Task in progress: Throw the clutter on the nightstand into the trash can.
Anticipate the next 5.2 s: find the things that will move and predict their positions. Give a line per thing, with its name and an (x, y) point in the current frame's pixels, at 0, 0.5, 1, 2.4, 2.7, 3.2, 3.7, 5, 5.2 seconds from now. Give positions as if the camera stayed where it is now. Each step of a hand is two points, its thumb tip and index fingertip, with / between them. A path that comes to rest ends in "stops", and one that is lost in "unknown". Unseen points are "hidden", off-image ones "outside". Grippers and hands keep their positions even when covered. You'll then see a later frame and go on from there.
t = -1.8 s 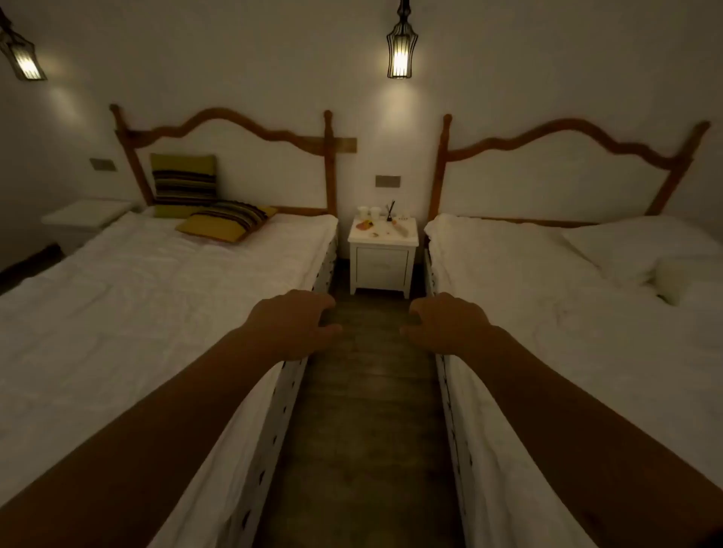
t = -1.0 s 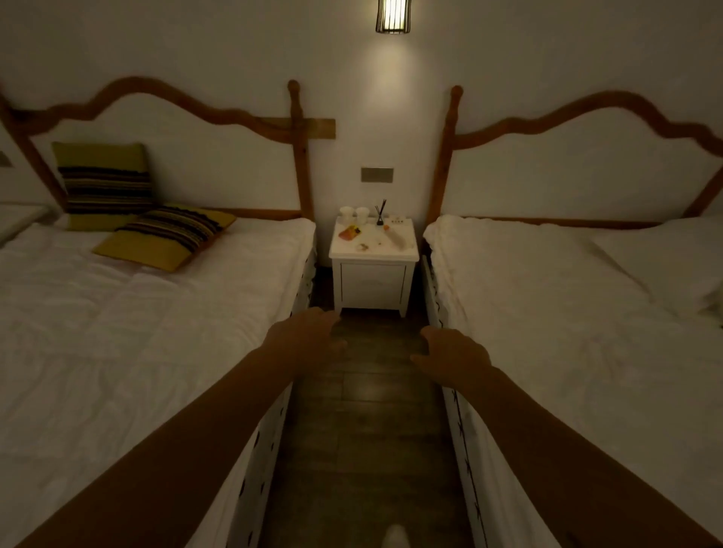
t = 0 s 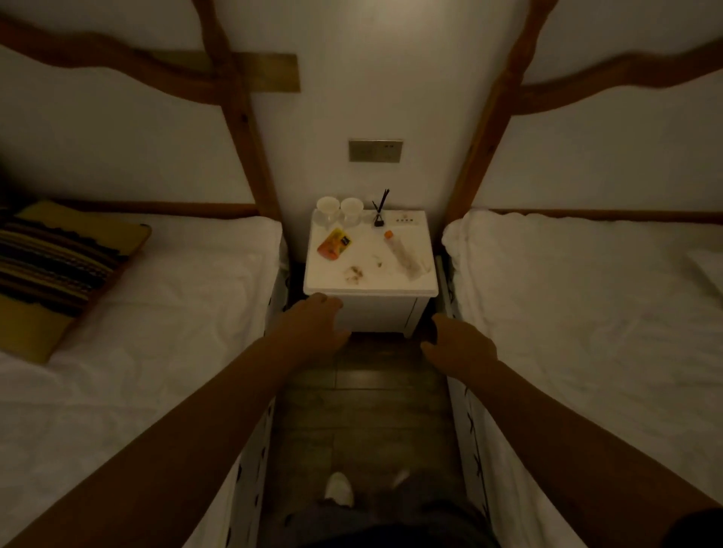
yellow snack packet: (333, 244) (333, 244) (333, 244) (267, 256) (201, 349) outside hidden hidden hidden
clear plastic wrapper with orange tip: (403, 255) (403, 255) (403, 255) (289, 236) (211, 294) outside hidden hidden hidden
left hand: (350, 328)/(340, 300) (368, 268)/(357, 251) (353, 250)/(341, 232) (267, 256)/(256, 241) (208, 347)/(178, 335) outside unknown
right hand: (421, 342)/(435, 323) (420, 275)/(428, 264) (393, 259)/(413, 248) (306, 249)/(303, 228) (243, 304)/(227, 282) outside unknown

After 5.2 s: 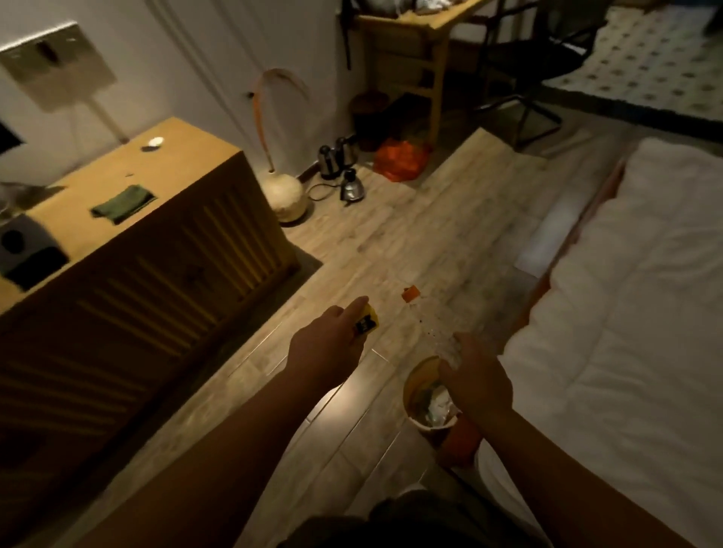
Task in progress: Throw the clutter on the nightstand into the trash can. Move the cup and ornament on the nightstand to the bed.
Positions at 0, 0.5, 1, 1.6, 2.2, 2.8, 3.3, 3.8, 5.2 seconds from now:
yellow snack packet: (365, 322) (429, 313) (432, 349) (437, 366) (449, 344) hidden hidden hidden hidden
clear plastic wrapper with orange tip: (435, 325) (469, 336) (456, 368) (446, 391) (447, 362) hidden hidden hidden hidden
left hand: (365, 330)/(363, 290) (431, 320)/(431, 291) (435, 354)/(433, 336) (438, 370)/(439, 355) (443, 343)/(447, 321) (668, 489)/outside unknown
right hand: (437, 357)/(454, 333) (458, 351)/(471, 352) (440, 379)/(446, 377) (431, 388)/(451, 393) (433, 356)/(437, 359) outside unknown

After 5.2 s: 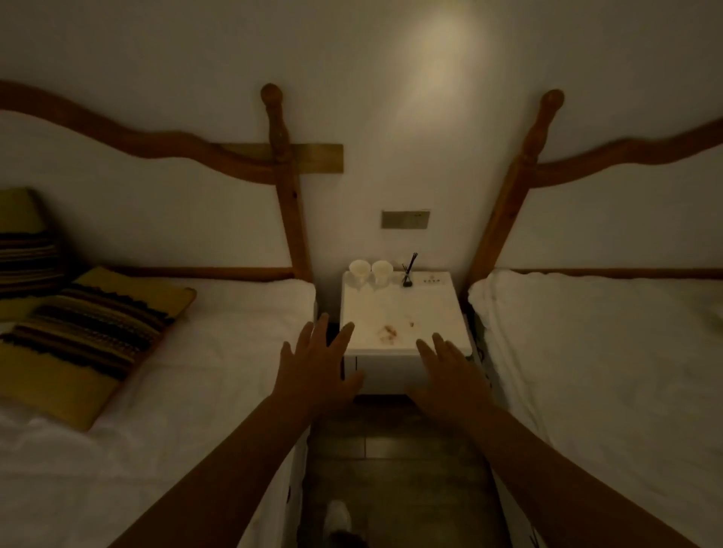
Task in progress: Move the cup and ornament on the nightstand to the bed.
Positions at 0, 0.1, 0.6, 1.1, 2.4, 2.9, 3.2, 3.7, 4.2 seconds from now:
white cup: (359, 271) (359, 271) (359, 271) (359, 271) (326, 280) (242, 337) (177, 425) (140, 547) (138, 545)
white cup: (382, 271) (382, 271) (382, 271) (382, 271) (350, 276) (259, 322) (202, 397) (162, 492) (162, 495)
left hand: (364, 369)/(346, 316) (359, 344)/(343, 297) (362, 267)/(349, 241) (366, 277)/(354, 260) (333, 290)/(326, 273) (256, 345)/(236, 328) (199, 429)/(165, 419) (172, 537)/(127, 543) (176, 531)/(121, 540)
right hand: (403, 386)/(420, 337) (395, 365)/(412, 320) (384, 284)/(397, 262) (373, 280)/(380, 265) (349, 289)/(342, 272) (266, 338)/(245, 324) (214, 410)/(186, 403) (182, 504)/(144, 498) (183, 510)/(143, 501)

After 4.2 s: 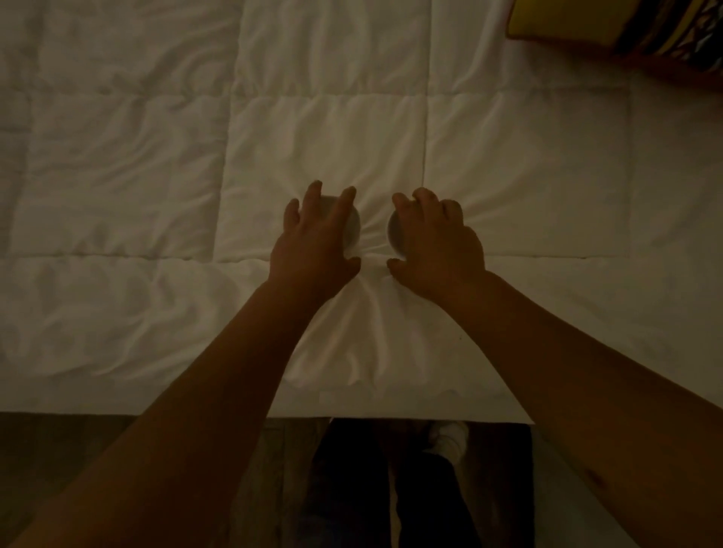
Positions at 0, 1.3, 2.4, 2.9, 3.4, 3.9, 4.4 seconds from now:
reed diffuser with white flower: outside outside outside outside outside (684, 317) (523, 257)
small white sign card: outside outside outside outside outside outside (583, 262)
left hand: (359, 263)/(349, 186) outside outside outside outside (675, 321)/(699, 306) (523, 258)/(534, 243)
right hand: (386, 262)/(399, 195) outside outside outside outside outside (584, 255)/(583, 258)

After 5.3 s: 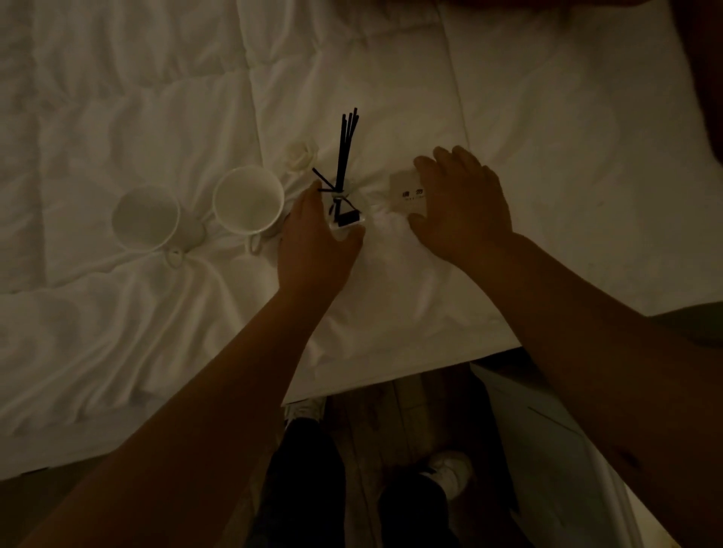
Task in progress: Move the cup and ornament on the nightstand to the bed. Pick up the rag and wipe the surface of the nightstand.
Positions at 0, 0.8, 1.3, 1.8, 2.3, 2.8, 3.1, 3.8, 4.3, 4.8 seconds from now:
reed diffuser with white flower: (343, 206) (351, 178) stops
small white sign card: (413, 192) (435, 200) hidden hidden hidden hidden hidden hidden hidden hidden
left hand: (359, 222)/(324, 181) (55, 339)/outside unknown
right hand: (410, 212)/(421, 155) (205, 295)/(183, 161) unknown

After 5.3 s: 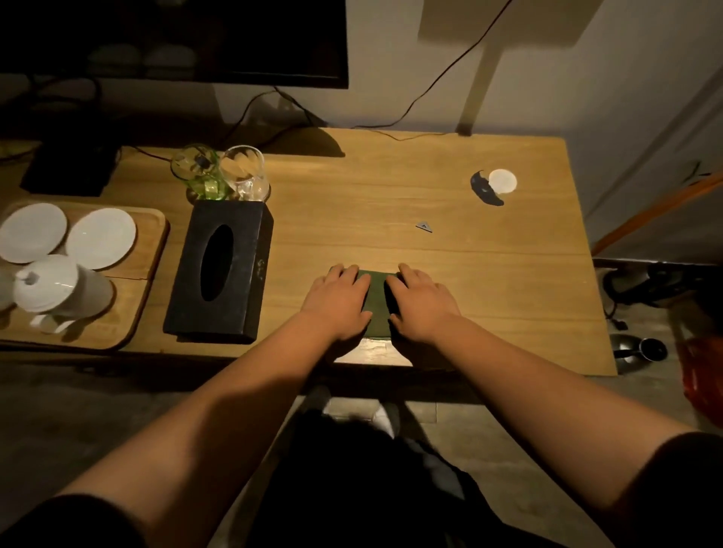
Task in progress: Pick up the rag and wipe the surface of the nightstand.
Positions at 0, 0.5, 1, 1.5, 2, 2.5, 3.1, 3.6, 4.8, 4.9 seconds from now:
green rag: (378, 303) (378, 312) (423, 355) outside outside hidden hidden hidden hidden hidden
left hand: (371, 313)/(366, 273) (360, 308)/(359, 295) (400, 340)/(420, 324) outside outside unknown
right hand: (391, 316)/(391, 277) (393, 318)/(398, 299) (422, 378)/(446, 360) outside outside unknown

